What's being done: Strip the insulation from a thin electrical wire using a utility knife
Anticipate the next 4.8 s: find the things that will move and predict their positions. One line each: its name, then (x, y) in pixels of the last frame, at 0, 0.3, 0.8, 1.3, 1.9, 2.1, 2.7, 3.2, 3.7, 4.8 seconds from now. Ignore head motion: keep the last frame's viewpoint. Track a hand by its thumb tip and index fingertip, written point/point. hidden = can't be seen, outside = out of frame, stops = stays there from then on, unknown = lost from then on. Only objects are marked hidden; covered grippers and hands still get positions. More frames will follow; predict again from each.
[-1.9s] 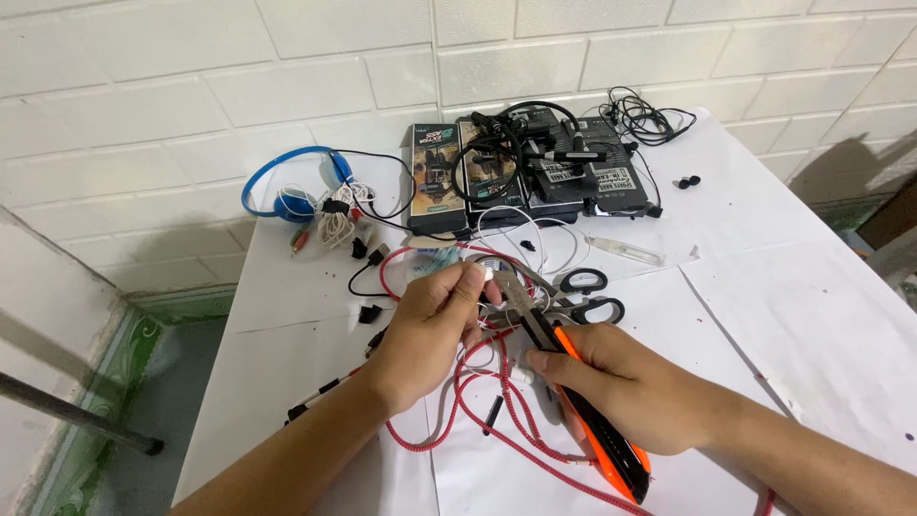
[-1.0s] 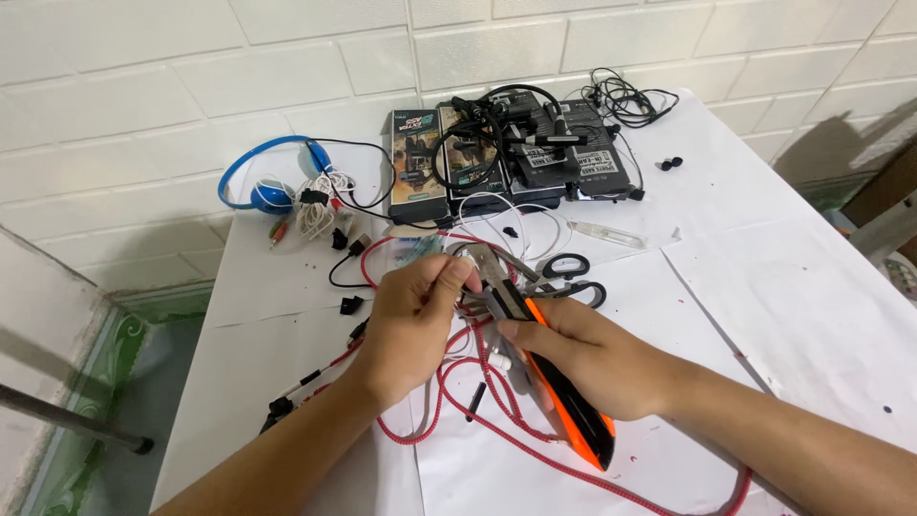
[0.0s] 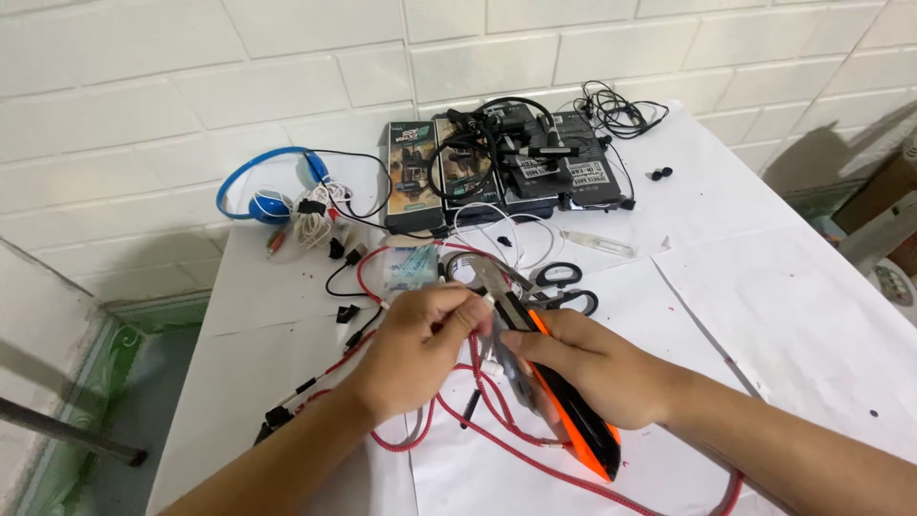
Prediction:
thin white earphone wire: (487, 304) (488, 301) (478, 298) (467, 283) (488, 305) (478, 295) (486, 305) (468, 284) (475, 287) (478, 284)
left hand: (481, 293)/(492, 336) (484, 292)/(492, 329) (479, 289)/(484, 329) (459, 274)/(470, 314) (481, 296)/(480, 335) (473, 287)/(481, 328) (486, 294)/(482, 340) (462, 275)/(467, 315) (468, 276)/(476, 314) (471, 274)/(468, 318)
right hand: (506, 343)/(528, 384) (506, 339)/(531, 383) (503, 347)/(527, 390) (503, 347)/(529, 388) (506, 345)/(527, 387) (508, 346)/(528, 388) (506, 344)/(530, 388) (503, 348)/(530, 389) (506, 350)/(536, 391) (510, 380)/(529, 392)

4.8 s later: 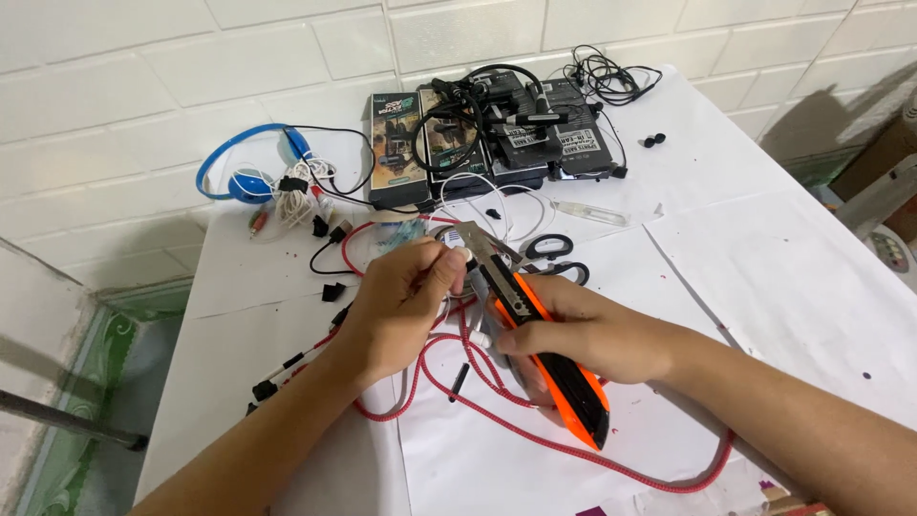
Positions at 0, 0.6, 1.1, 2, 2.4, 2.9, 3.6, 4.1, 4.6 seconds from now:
thin white earphone wire: (463, 255) (460, 254) (461, 259) (470, 269) (470, 271) (479, 274) (477, 272) (448, 246) (450, 254)
left hand: (456, 245)/(454, 291) (448, 252)/(446, 310) (449, 253)/(447, 312) (469, 263)/(463, 322) (471, 268)/(461, 321) (473, 269)/(474, 320) (470, 269)/(471, 318) (438, 236)/(437, 298) (443, 242)/(447, 292)
right hand: (495, 350)/(515, 362) (494, 346)/(505, 352) (504, 356)/(521, 363) (505, 355)/(524, 368) (510, 359)/(530, 374) (507, 356)/(522, 366) (501, 356)/(518, 363) stops

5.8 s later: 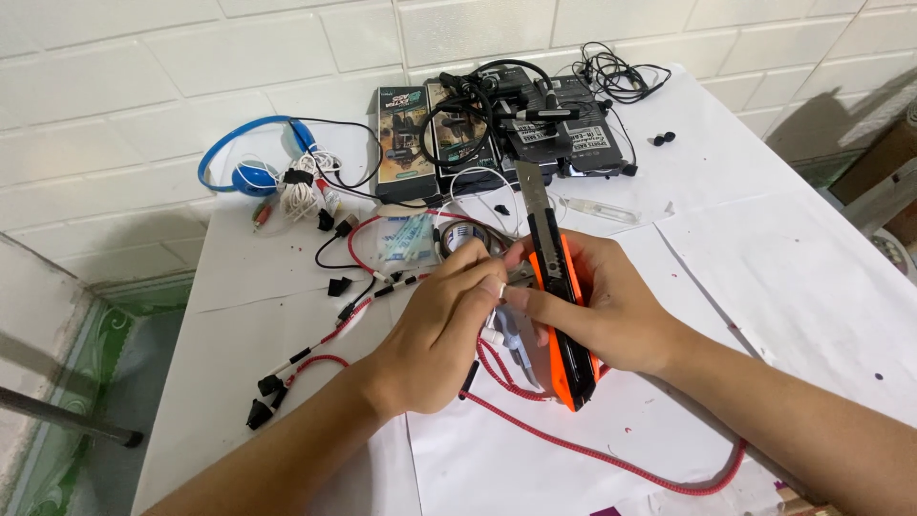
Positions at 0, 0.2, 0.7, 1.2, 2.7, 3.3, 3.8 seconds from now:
orange and black utility knife: (557, 291) (555, 291) (555, 290) (550, 287) (549, 284) (538, 328) (541, 340)
thin white earphone wire: (500, 291) (507, 290) (503, 292) (508, 295) (505, 294) (451, 253) (461, 252)
left hand: (486, 281)/(485, 321) (488, 277)/(495, 322) (488, 274)/(498, 321) (496, 283)/(491, 329) (492, 282)/(494, 331) (446, 242)/(448, 272) (447, 239)/(470, 287)
right hand: (511, 299)/(504, 272) (509, 310)/(504, 274) (510, 301)/(504, 277) (518, 311)/(514, 288) (516, 311)/(511, 295) (505, 333)/(512, 341) (506, 340)/(520, 356)

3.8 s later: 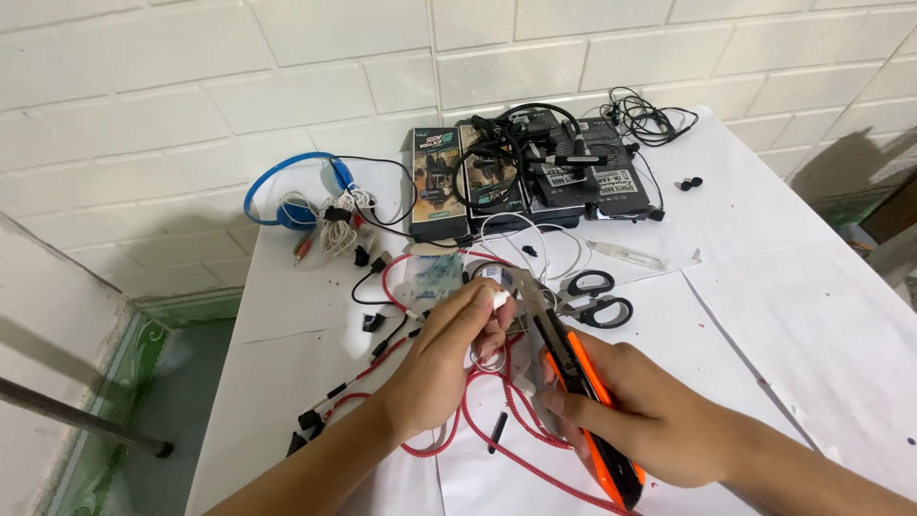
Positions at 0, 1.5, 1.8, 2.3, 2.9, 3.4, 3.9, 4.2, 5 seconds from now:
orange and black utility knife: (576, 391) (570, 407) (571, 406) (577, 402) (573, 403) (556, 398) (550, 390) (549, 391) (553, 385)
right hand: (542, 389)/(555, 406) (537, 399)/(544, 416) (538, 396)/(542, 414) (542, 399)/(558, 413) (538, 397)/(549, 418) (530, 396)/(543, 405) (518, 381)/(544, 401) (518, 385)/(540, 408) (525, 372)/(543, 409)

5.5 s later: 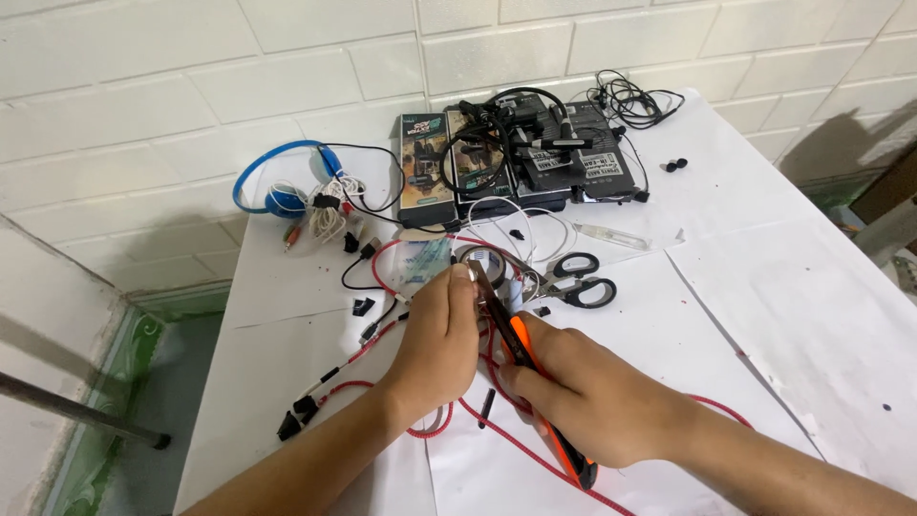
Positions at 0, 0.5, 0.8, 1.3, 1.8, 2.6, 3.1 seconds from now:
thin white earphone wire: (471, 277) (485, 287) (491, 294) (475, 278) (469, 274) (471, 265) (471, 276)
left hand: (457, 269)/(465, 309) (477, 282)/(479, 319) (486, 290)/(492, 325) (462, 272)/(470, 310) (455, 270)/(467, 305) (462, 257)/(460, 305) (455, 260)/(492, 285)

